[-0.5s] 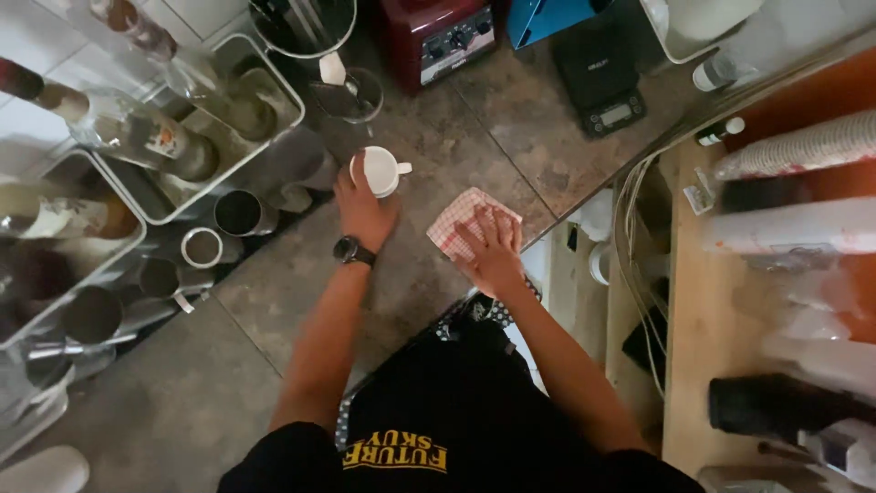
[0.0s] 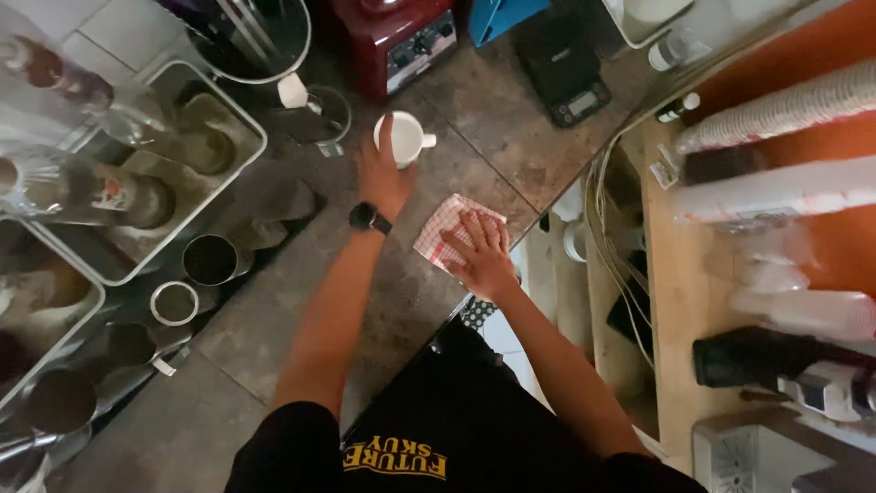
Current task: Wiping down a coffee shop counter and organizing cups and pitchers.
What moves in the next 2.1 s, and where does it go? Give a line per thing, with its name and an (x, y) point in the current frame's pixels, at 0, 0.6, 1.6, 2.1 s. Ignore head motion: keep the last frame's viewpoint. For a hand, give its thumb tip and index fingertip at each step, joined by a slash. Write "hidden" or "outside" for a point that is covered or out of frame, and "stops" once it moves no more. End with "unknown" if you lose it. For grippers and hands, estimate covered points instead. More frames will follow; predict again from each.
white ceramic cup: (400, 138) (408, 119) stops
red and white checkered cloth: (458, 236) (379, 260) (380, 236) (501, 136)
left hand: (411, 163)/(388, 116) (443, 257)/(429, 225) (420, 247)/(397, 210) (530, 164)/(525, 124)
right hand: (443, 265)/(441, 234) (484, 222)/(502, 189) (485, 230)/(507, 195) (504, 235)/(517, 221)

